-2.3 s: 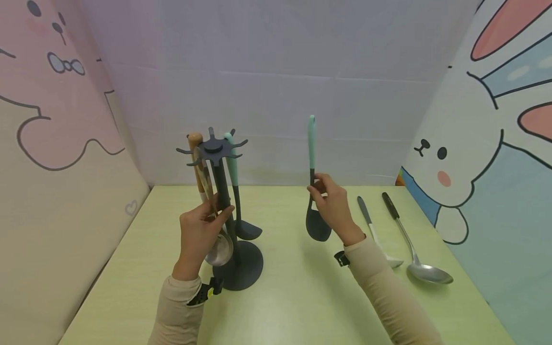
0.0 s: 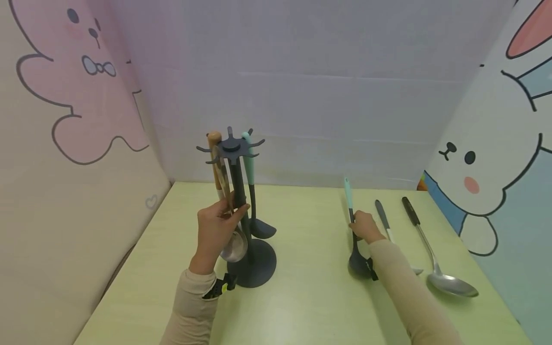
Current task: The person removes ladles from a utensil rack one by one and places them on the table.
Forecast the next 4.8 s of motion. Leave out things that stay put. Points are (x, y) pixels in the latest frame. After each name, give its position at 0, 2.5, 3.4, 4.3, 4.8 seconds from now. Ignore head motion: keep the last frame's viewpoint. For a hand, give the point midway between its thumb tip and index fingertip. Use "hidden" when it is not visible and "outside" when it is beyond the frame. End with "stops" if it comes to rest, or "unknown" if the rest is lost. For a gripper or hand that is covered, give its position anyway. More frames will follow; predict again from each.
right hand: (351, 225) (352, 233) (319, 205) (262, 208) (251, 216)

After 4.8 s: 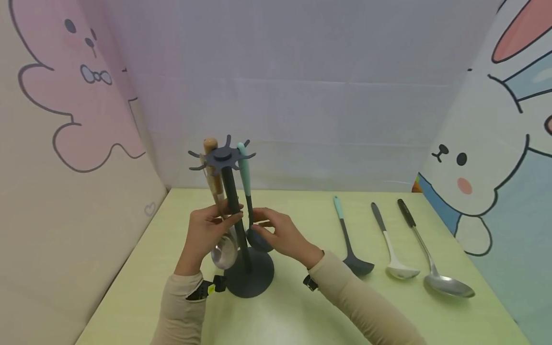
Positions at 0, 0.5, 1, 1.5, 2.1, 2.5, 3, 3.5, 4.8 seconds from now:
black ladle with mint handle: (249, 201) (249, 204) (250, 204) (254, 198) (261, 193) (272, 189) (286, 186) (302, 186) (314, 218)
right hand: (248, 220) (245, 227) (247, 226) (250, 222) (258, 216) (267, 210) (282, 204) (297, 201) (312, 226)

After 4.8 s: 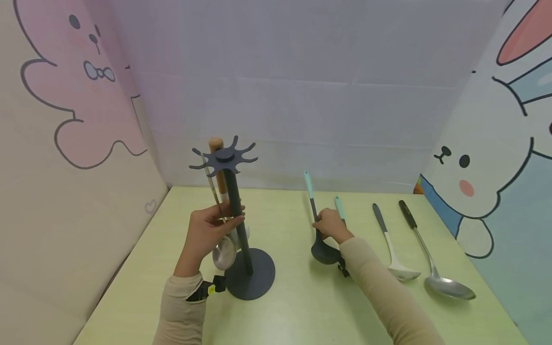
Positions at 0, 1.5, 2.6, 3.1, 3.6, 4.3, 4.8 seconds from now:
black ladle with mint handle: (316, 218) (319, 234) (322, 235) stops
right hand: (313, 226) (318, 240) (321, 242) (322, 243) (323, 243) (320, 232) (283, 215)

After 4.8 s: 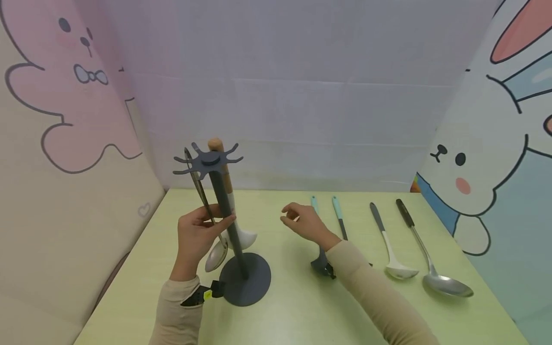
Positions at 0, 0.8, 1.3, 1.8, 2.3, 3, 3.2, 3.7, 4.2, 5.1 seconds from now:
white ladle with wooden handle: (231, 196) (231, 196) (235, 205) (238, 206) (240, 205) (245, 201) (245, 200) (250, 192) (265, 183) (298, 196)
right hand: (280, 216) (236, 220) (234, 223) (237, 225) (239, 224) (244, 219) (246, 217) (251, 211) (265, 202) (292, 206)

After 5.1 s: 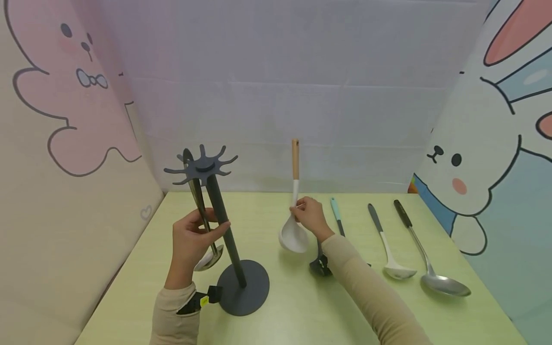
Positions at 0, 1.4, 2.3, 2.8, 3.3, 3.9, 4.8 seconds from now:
white ladle with wooden handle: (295, 196) (295, 226) (293, 235) stops
left hand: (221, 221) (221, 221) (221, 221) (222, 221) (221, 218) (210, 202) (216, 198)
right hand: (291, 207) (293, 233) (295, 240) (294, 242) (294, 244) (296, 241) (297, 236)

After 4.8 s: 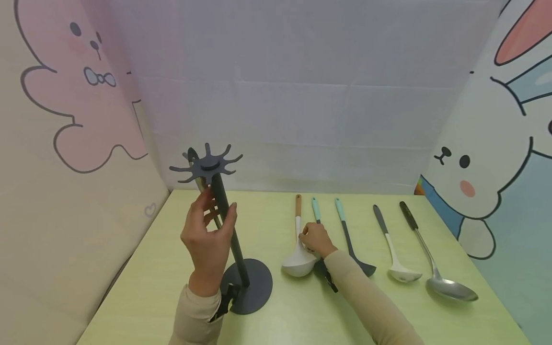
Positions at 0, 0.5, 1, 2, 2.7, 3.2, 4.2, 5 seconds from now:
black utensil rack with hooks: (229, 225) (229, 226) (231, 226) (224, 228) (220, 230) stops
small stainless steel ladle: (205, 192) (205, 192) (205, 192) (205, 192) (205, 192) (205, 192) (205, 192) (227, 207)
right hand: (301, 236) (300, 238) (301, 237) (303, 233) (275, 222) (253, 225) (232, 226) (225, 237)

